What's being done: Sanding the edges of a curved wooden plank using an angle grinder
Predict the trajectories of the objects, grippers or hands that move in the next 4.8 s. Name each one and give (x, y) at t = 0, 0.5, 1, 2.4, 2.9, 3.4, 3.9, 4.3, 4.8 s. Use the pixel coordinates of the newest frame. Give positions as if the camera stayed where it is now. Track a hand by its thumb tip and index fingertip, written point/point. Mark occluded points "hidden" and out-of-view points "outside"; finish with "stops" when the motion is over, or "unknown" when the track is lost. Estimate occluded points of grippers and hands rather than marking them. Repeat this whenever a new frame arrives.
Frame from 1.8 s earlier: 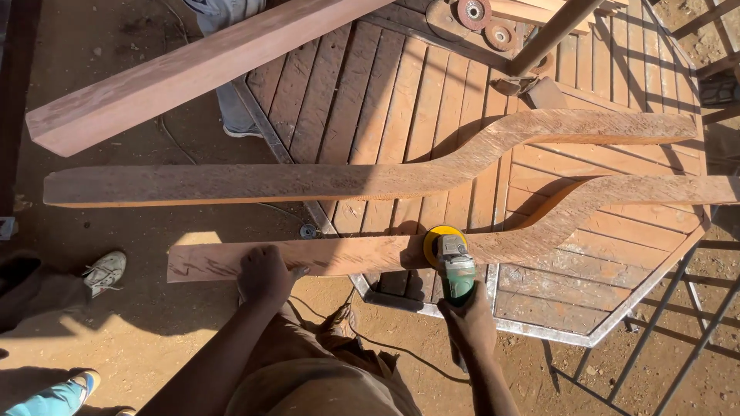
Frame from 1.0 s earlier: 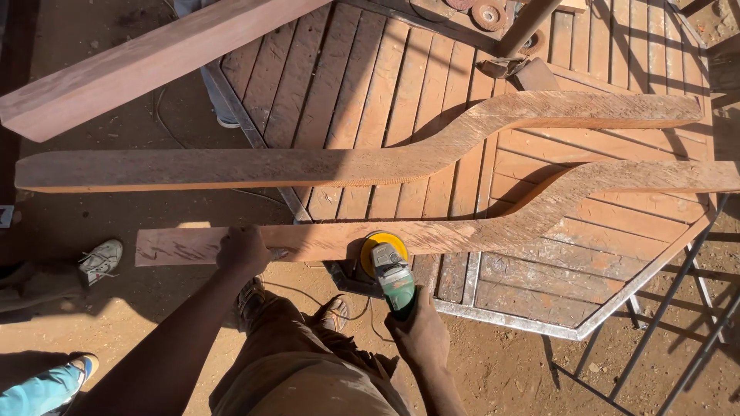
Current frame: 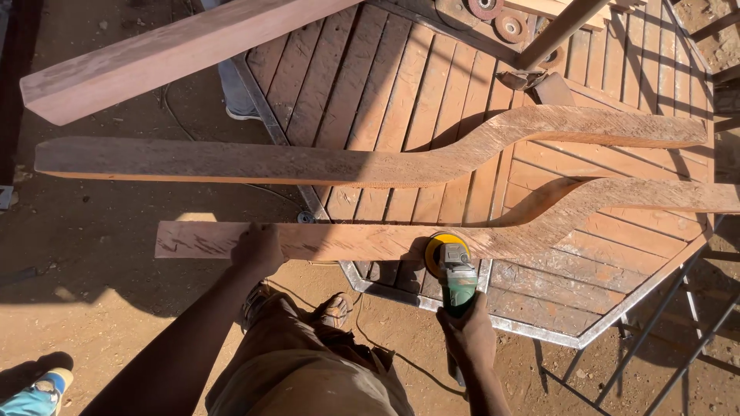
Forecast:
green angle grinder with yellow disc: (456, 278) (381, 286) (511, 276) (416, 263) (495, 253) (420, 258) (423, 267) (429, 275) (395, 269)
left hand: (286, 257)/(273, 232) (289, 256)/(273, 229) (279, 246)/(273, 237) (286, 256)/(273, 230) (281, 247)/(275, 232) (284, 252)/(274, 234) (391, 298)/(375, 309) (442, 302)/(440, 314) (396, 295)/(399, 316)
right hand: (439, 311)/(466, 306) (381, 326)/(405, 302) (484, 294)/(515, 293) (429, 294)/(446, 281) (469, 277)/(500, 277) (416, 296)/(440, 278) (412, 312)/(437, 293) (419, 316)/(438, 305) (383, 306)/(402, 302)

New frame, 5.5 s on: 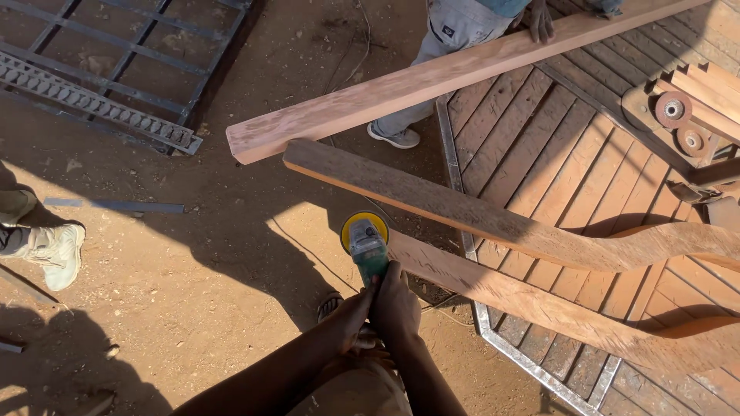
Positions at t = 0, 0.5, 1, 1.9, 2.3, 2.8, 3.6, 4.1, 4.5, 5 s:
green angle grinder with yellow disc: (370, 254) (404, 257) (435, 283) (517, 333) (479, 299) (597, 345) (653, 374) outside (631, 386) (686, 396)
curved wooden plank with dark marks: (595, 329) (595, 329) (595, 329) (584, 323) (585, 324) (585, 323) (546, 310) (554, 317) stops
left hand: (372, 276)/(385, 296) (400, 278)/(402, 303) (411, 302)/(389, 319) (361, 227)/(359, 228) (361, 229)/(357, 225) (432, 260)/(425, 260) (552, 318)/(517, 295) (546, 316)/(512, 289) stops
right hand: (377, 279)/(387, 279) (401, 285)/(412, 288) (419, 318)/(444, 313) (481, 350)/(510, 364) (461, 334)/(487, 330) (580, 377)/(604, 377) (647, 414)/(673, 408) outside outside outside

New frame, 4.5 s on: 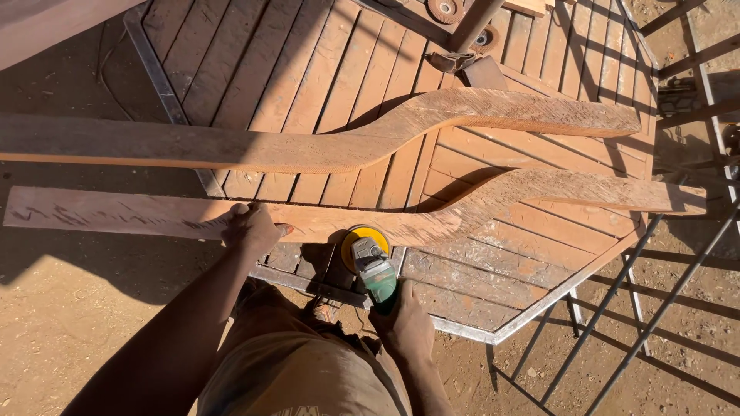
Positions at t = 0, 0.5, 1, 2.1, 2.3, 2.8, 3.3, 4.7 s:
green angle grinder with yellow disc: (376, 273) (434, 262) (420, 264) (514, 236) (454, 238) (494, 243) (416, 274) (400, 256)
curved wooden plank with dark marks: (370, 226) (374, 229) (372, 231) (382, 229) (384, 229) (391, 230) (391, 228) (381, 230)
left hand: (294, 228)/(260, 215) (290, 227)/(263, 215) (255, 233)/(223, 230) (255, 237)/(220, 223) (253, 237)/(221, 224) (254, 236)/(220, 224) (247, 234)/(220, 224) (241, 225)/(227, 223)
right hand: (376, 311)/(401, 296) (411, 294)/(443, 290) (407, 299)/(432, 292) (487, 257)/(515, 259) (435, 269)/(461, 264) (474, 272)/(500, 266) (422, 310)/(440, 291) (381, 295)/(410, 285)

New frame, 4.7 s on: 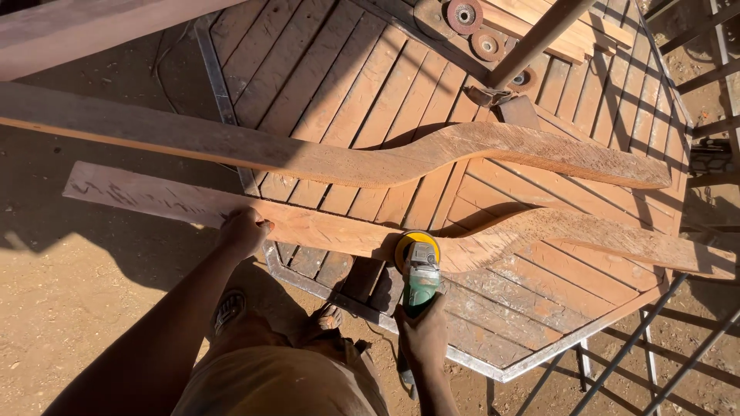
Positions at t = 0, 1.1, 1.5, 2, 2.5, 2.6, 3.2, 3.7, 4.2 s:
green angle grinder with yellow disc: (421, 275) (242, 251) (316, 250) (266, 240) (74, 212) (93, 210) (249, 247) (198, 242) (344, 286)
curved wooden plank with dark marks: (407, 247) (374, 247) (381, 244) (352, 241) (328, 240) (323, 239) (335, 238) (349, 241) (356, 238)
left hand: (272, 225)/(259, 221) (84, 201)/(84, 199) (87, 202)/(88, 201) (13, 174)/(76, 200) outside/(69, 203) outside/(68, 204) outside/(77, 204) (15, 164)/(67, 186) (100, 196)/(75, 167)
right hand: (398, 311)/(427, 305) (224, 289)/(255, 280) (286, 285)/(323, 281) (242, 279)/(280, 269) (69, 258)/(107, 227) (78, 256)/(115, 227) (220, 286)/(259, 279) (176, 286)/(213, 274) (306, 303)/(337, 313)

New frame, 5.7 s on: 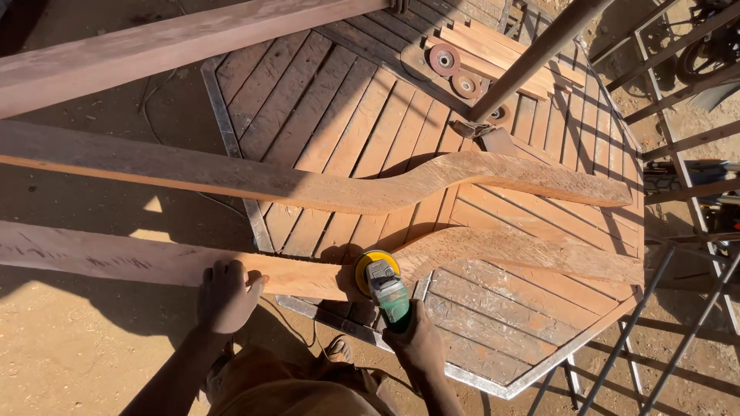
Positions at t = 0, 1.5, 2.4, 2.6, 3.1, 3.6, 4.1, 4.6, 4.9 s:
green angle grinder with yellow disc: (388, 294) (570, 271) (534, 269) (534, 269) (439, 278) (507, 269) (476, 276) (443, 281) (438, 286)
left hand: (265, 280)/(240, 281) (329, 289)/(300, 272) (327, 291)/(290, 265) (313, 289)/(295, 270) (324, 289)/(293, 271) stops
right hand: (391, 333)/(408, 313) (547, 286)/(570, 291) (516, 294)/(537, 291) (507, 290)/(533, 289) (445, 312)/(462, 297) (490, 295)/(512, 290) (471, 309)/(489, 298) (441, 319)/(459, 307) (442, 322)/(456, 307)

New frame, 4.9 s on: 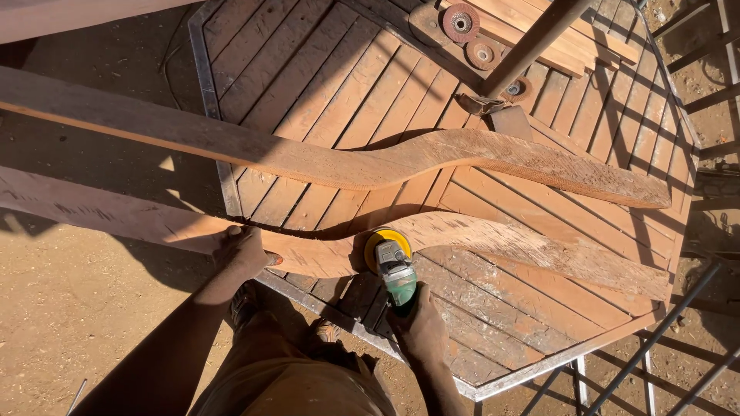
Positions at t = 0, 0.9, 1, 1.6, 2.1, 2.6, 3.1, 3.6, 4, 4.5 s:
green angle grinder with yellow disc: (397, 273) (418, 281) (429, 280) (351, 299) (237, 288) (279, 296) (339, 295) (282, 276) (465, 268) (592, 294)
curved wooden plank with dark marks: (291, 254) (287, 253) (288, 253) (265, 248) (253, 246) (253, 246) (261, 249) (263, 245) (287, 255) (291, 251)
left hand: (279, 259)/(255, 241) (262, 257)/(258, 253) (260, 257)/(258, 253) (192, 240)/(168, 216) (180, 240)/(165, 217) (185, 239)/(169, 215) (184, 238)/(168, 215) (194, 236)/(167, 215) (219, 231)/(186, 219) (336, 268)/(314, 225)
right hand: (394, 312)/(414, 298) (404, 320)/(426, 310) (407, 317)/(435, 311) (319, 326)/(354, 328) (221, 322)/(257, 316) (252, 330)/(284, 328) (306, 323)/(340, 327) (276, 316)/(303, 294) (447, 301)/(471, 299) (561, 309)/(589, 319)

